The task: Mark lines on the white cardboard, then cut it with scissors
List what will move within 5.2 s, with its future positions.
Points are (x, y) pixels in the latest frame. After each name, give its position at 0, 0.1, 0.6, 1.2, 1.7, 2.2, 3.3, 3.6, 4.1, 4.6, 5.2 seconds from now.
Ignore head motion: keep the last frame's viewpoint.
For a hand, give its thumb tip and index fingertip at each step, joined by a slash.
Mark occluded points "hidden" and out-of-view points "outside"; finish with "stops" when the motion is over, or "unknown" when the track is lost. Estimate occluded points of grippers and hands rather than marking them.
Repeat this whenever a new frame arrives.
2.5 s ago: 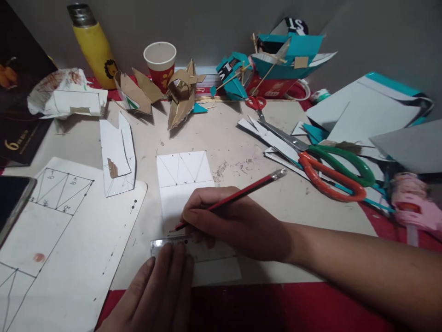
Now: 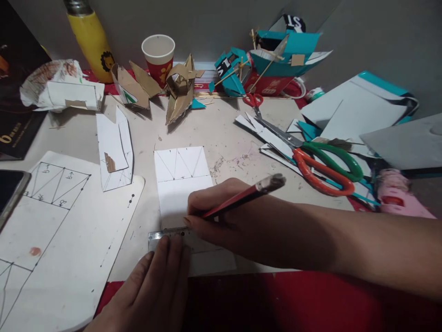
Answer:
white cardboard rectangle with pencil lines: (182, 197) (182, 197) (182, 197) (182, 197) (182, 197) (182, 197) (188, 209) (163, 170) (223, 218) (262, 202) (196, 265)
clear plastic ruler: (197, 243) (197, 243) (200, 241) (203, 239) (204, 239) (207, 241) (227, 312) stops
red pencil: (233, 202) (236, 204) (259, 215) (297, 222) (313, 233) (346, 225) (268, 207) (294, 200) (323, 242) (402, 206) (371, 174)
left hand: (179, 299)/(187, 258) (180, 300)/(187, 258) (180, 297)/(188, 254) (181, 300)/(186, 256) (181, 299)/(186, 257) (181, 303)/(186, 264) (159, 184)/(159, 178) (132, 156)/(133, 147) (181, 231)/(182, 204) (174, 244)/(172, 214) (82, 208)/(101, 179)
right hand: (190, 220)/(218, 228) (192, 220)/(219, 230) (202, 219)/(229, 234) (214, 225)/(232, 240) (221, 231)/(244, 250) (264, 204)/(242, 217) (240, 199)/(222, 191) (268, 178)/(238, 169) (251, 239)/(211, 215) (359, 155)/(285, 174) (360, 144)/(278, 139)

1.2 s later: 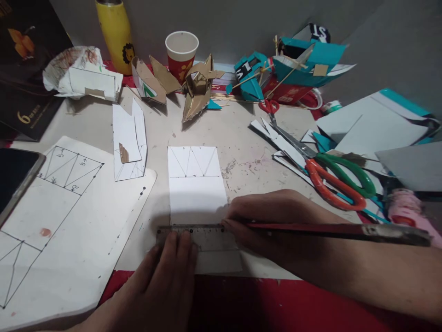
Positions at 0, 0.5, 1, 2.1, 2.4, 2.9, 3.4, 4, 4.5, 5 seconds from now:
white cardboard rectangle with pencil lines: (198, 199) (198, 199) (198, 199) (195, 200) (181, 158) (230, 195) (255, 183) (201, 227) (214, 208) (127, 211)
clear plastic ruler: (209, 238) (211, 238) (213, 240) (233, 311) (233, 311) (233, 311) (233, 311) (233, 311) (233, 311) (226, 326)
red pencil: (318, 229) (334, 241) (378, 234) (285, 211) (314, 206) (345, 251) (433, 222) (404, 187) (377, 246) (280, 305)
left hand: (186, 295)/(192, 253) (186, 294)/(192, 254) (186, 297)/(191, 260) (174, 178)/(172, 172) (155, 145)/(152, 137) (206, 224)/(200, 199) (197, 237)/(192, 208) (123, 187)/(127, 164) unknown
right hand: (227, 224)/(244, 241) (234, 230)/(256, 251) (286, 207)/(260, 218) (261, 199)/(238, 191) (295, 181)/(257, 171) (278, 238)/(229, 213) (403, 164)/(310, 179) (406, 153)/(307, 143) (293, 235)/(258, 215) (266, 323)/(236, 289)

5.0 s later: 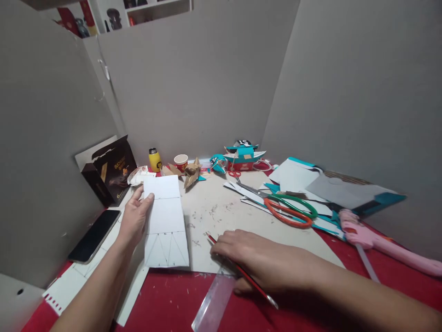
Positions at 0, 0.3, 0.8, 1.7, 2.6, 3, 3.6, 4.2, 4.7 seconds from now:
white cardboard rectangle with pencil lines: (165, 219) (166, 218) (179, 233) (203, 258) (204, 254) stops
clear plastic ruler: (218, 295) (217, 281) (236, 218) (251, 220) (217, 217) (217, 207) stops
red pencil: (242, 271) (247, 285) (261, 211) (258, 202) (251, 220) (242, 209) (235, 213) (241, 211) (242, 210)
left hand: (156, 194)/(151, 183) (155, 194)/(152, 183) (171, 210)/(170, 199) (202, 279)/(199, 240) (200, 204)/(203, 204) (204, 203)/(205, 207) (200, 204)/(202, 208) (198, 203)/(200, 206) (195, 202)/(196, 206)
right hand: (238, 285)/(218, 264) (245, 293)/(233, 284) (227, 207)/(225, 208) (234, 194)/(228, 189) (226, 215)/(214, 214) (224, 205)/(215, 204) (217, 208)/(210, 208) (223, 204)/(217, 203) (223, 204)/(218, 204)

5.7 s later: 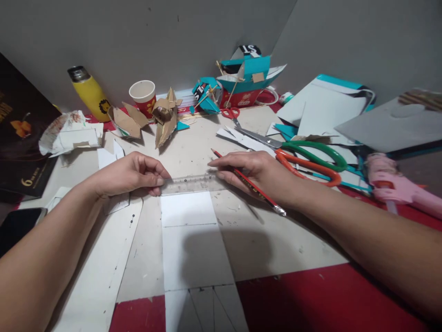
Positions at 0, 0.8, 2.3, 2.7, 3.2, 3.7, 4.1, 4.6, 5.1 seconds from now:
red pencil: (248, 182) (244, 181) (239, 194) (241, 199) stops
left hand: (166, 184)/(168, 182) (168, 183)/(169, 183) (172, 192)/(172, 193) stops
right hand: (219, 172)/(207, 171) (219, 177)/(206, 169) (200, 193)/(196, 196) (203, 196)/(197, 201) stops

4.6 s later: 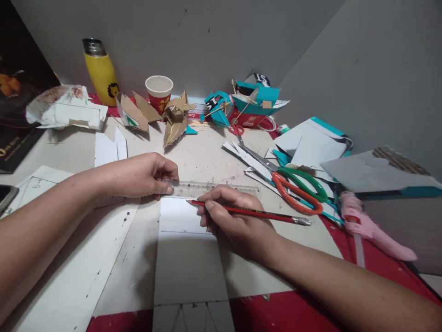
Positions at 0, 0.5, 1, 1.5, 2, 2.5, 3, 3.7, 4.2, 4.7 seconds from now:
clear plastic ruler: (206, 189) (206, 188) (204, 188) (224, 172) (220, 180) (217, 183) (216, 185) (217, 187) (223, 187) (220, 188)
red pencil: (247, 212) (246, 211) (260, 210) (274, 186) (260, 187) (260, 188) (258, 187) (260, 185) stops
left hand: (175, 194)/(172, 194) (176, 195)/(172, 195) (175, 193)/(172, 193) (189, 175)/(184, 173) (197, 173)/(191, 172) (195, 180)/(191, 180) (196, 180)/(195, 181) (203, 177)/(194, 175) (217, 175)/(208, 179) (212, 180)/(205, 184)
right hand: (205, 204)/(198, 207) (205, 204)/(198, 208) (214, 193)/(204, 196) (239, 173)/(233, 153) (229, 188)/(224, 169) (233, 190)/(220, 176) (233, 187)/(219, 181) (237, 184)/(224, 184) (239, 183)/(229, 184) (238, 185)/(230, 187)

